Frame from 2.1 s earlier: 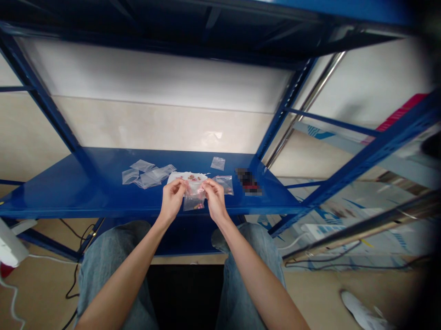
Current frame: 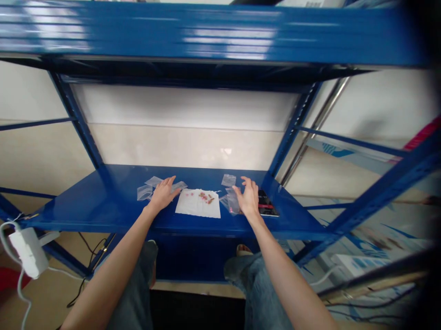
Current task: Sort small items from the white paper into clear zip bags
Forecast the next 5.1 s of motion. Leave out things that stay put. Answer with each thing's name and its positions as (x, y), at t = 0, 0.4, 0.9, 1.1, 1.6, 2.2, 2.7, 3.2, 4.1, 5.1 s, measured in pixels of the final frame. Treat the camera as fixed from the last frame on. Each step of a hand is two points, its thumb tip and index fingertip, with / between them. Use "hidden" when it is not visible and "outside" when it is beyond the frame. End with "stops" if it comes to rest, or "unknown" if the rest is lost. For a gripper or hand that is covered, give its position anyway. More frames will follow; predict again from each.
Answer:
clear zip bag: hidden (180, 181) (197, 207) (197, 212) (196, 210) hidden hidden hidden (185, 216) (190, 217)
left hand: (180, 189)/(178, 177) (180, 184)/(182, 184) (201, 209)/(206, 201) (197, 211)/(207, 202) (198, 211)/(206, 201) (200, 218)/(210, 213) (199, 214)/(203, 214) (192, 205)/(195, 205) (200, 206)/(198, 207) (202, 205)/(201, 204)
right hand: (237, 185)/(241, 178) (234, 194)/(227, 187) (206, 210)/(201, 209) (202, 218)/(193, 216) (205, 220)/(193, 213) (198, 227)/(190, 225) (197, 225)/(188, 223) (209, 197)/(205, 196) (200, 191)/(199, 192) (204, 196)/(203, 197)

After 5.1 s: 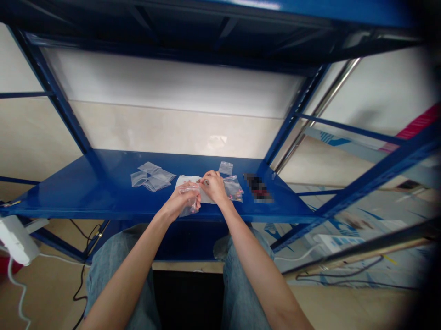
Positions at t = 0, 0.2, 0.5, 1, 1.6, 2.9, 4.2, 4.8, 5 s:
clear zip bag: (189, 204) (192, 210) (191, 208) (192, 208) (192, 206) (194, 207) (206, 198) (206, 206) (207, 204)
left hand: (201, 192)/(199, 190) (208, 200)/(203, 196) (208, 198)/(203, 197) (207, 195)/(204, 195) (203, 192)/(204, 196) (208, 197)/(208, 200) (203, 186)/(206, 190) (209, 191)/(208, 199) (206, 191)/(208, 199)
right hand: (201, 183)/(201, 184) (201, 183)/(200, 184) (198, 179)/(198, 180) (203, 179)/(199, 179) (206, 183)/(201, 183) (202, 188)/(202, 187) (212, 186)/(211, 194) (209, 188)/(208, 198) (209, 187)/(211, 197)

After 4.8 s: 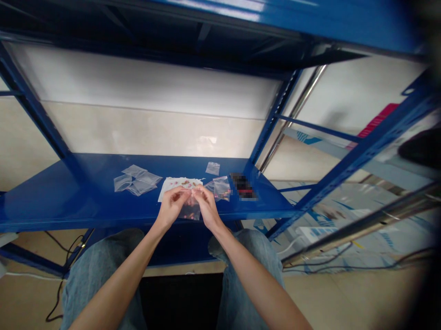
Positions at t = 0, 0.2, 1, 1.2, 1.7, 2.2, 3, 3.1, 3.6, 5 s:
clear zip bag: (191, 206) (192, 205) (220, 186) stops
clear zip bag: hidden hidden (146, 182) (146, 182) (146, 182) (146, 182) (146, 182) (146, 182) (146, 182) (186, 192)
left hand: (193, 192)/(193, 199) (191, 191)/(193, 199) (190, 189)/(195, 191) (189, 188)/(195, 191) (186, 186)/(192, 190) (186, 187)/(192, 190) (186, 194)/(193, 194) (183, 196)/(189, 196) (164, 193)/(171, 189) (188, 201)/(188, 185)
right hand: (193, 189)/(193, 198) (193, 188)/(196, 197) (242, 164)/(237, 162) (247, 168)/(239, 168) (253, 170)/(243, 170) (252, 173)/(243, 176) (261, 167)/(254, 166) (263, 164)/(255, 162) (208, 182)/(203, 174) (196, 192)/(188, 193)

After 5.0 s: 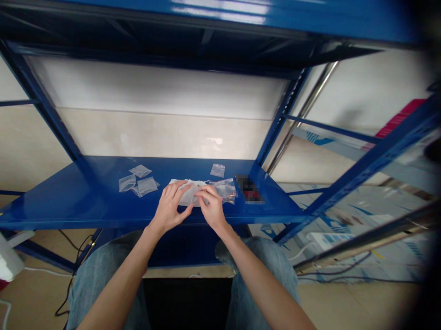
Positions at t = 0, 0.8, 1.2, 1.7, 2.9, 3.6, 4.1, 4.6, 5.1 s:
clear zip bag: (190, 194) hidden hidden hidden (185, 216) (184, 217) (182, 220) (182, 223) (180, 244)
left hand: (191, 203)/(192, 188) (189, 204)/(192, 205) (188, 207)/(195, 207) (180, 197)/(181, 199) (200, 203)/(198, 207) (195, 199)/(196, 205) (195, 205)/(193, 208) (199, 211)/(194, 214) (196, 233)/(193, 234)
right hand: (200, 195)/(192, 196) (191, 215)/(179, 215) (190, 218)/(178, 220) (196, 190)/(194, 191) (203, 184)/(201, 186) (198, 193)/(195, 193) (196, 195)/(191, 192) (199, 191)/(198, 190) (196, 191)/(197, 192)

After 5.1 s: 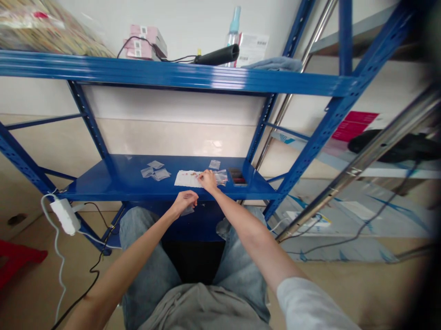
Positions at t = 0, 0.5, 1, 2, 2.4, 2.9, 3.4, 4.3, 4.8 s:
clear zip bag: (188, 208) (193, 224) (186, 216) (187, 229) (187, 235) (187, 238) (188, 241) (179, 229) (178, 227)
left hand: (199, 196)/(197, 199) (201, 223)/(202, 222) (191, 218)/(192, 218) (179, 226)/(181, 228) (193, 236)/(192, 235) (200, 243)/(200, 240) (198, 228)/(200, 227) (185, 218)/(186, 212) (176, 203)/(185, 209)
right hand: (198, 177)/(199, 179) (198, 177)/(200, 176) (200, 176)/(197, 177) (198, 172)/(197, 173) (197, 223)/(196, 221) (194, 237)/(191, 234) (203, 226)/(196, 217) (204, 211)/(199, 199) (202, 178)/(203, 179)

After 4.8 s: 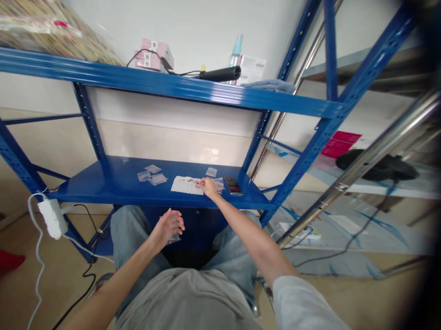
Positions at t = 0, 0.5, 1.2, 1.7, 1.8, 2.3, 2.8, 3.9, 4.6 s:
clear zip bag: (173, 234) (170, 237) (170, 240) (176, 258) (175, 253) (183, 246) (191, 239) (190, 242) (188, 247)
left hand: (172, 209)/(180, 215) (171, 213)/(178, 218) (183, 226)/(185, 228) (196, 246)/(194, 242) (196, 246)/(195, 242) (196, 251)/(196, 246) (197, 253)/(197, 237) (188, 229)/(189, 236) (191, 232)/(191, 236)

